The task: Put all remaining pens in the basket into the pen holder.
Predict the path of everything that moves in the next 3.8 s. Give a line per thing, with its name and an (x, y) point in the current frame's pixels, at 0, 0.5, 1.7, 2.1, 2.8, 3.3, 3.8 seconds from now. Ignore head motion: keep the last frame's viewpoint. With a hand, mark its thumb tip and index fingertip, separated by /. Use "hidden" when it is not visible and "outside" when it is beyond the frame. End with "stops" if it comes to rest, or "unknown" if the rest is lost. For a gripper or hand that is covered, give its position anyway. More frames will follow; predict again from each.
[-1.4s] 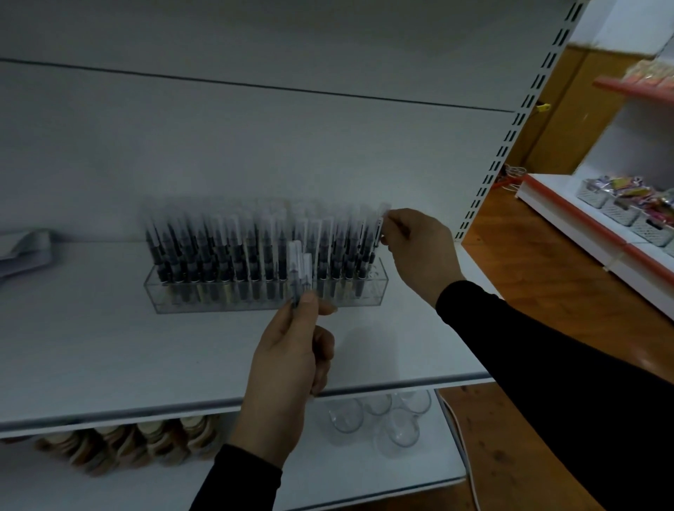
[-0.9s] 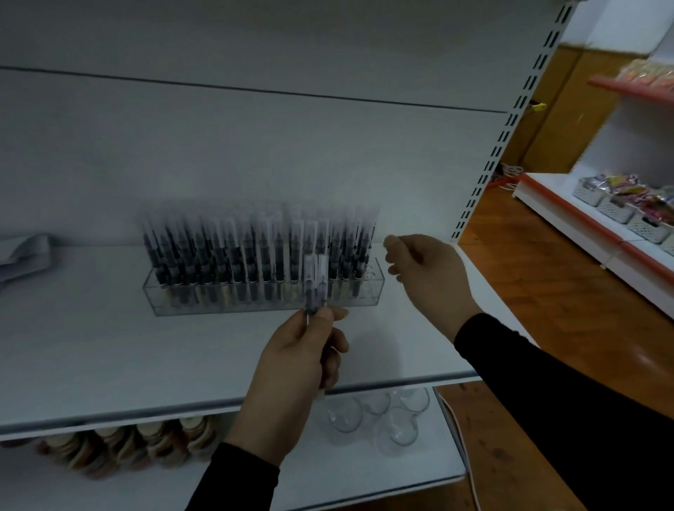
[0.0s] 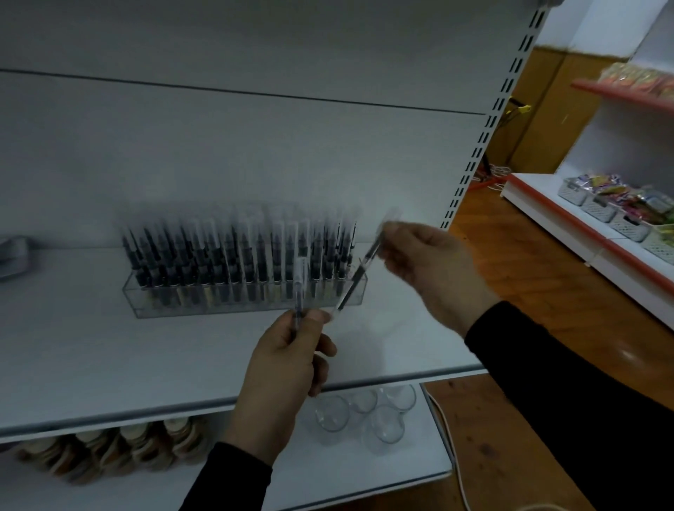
black pen with clear cap: (364, 264) (375, 222) (354, 244) stops
black pen with clear cap: (300, 293) (283, 285) (287, 284) (331, 301) (398, 236) (378, 229) (370, 234)
left hand: (314, 311)/(332, 320) (297, 308)/(315, 311) (299, 308)/(319, 314) (339, 322)/(355, 339) (316, 342)/(290, 328) (309, 348)/(285, 345) (308, 358)/(286, 340)
right hand: (386, 227)/(377, 230) (395, 193)/(388, 195) (362, 244)/(358, 262) (330, 287)/(323, 295) (417, 209)/(415, 208) (392, 208)/(387, 207) (382, 210)/(377, 212)

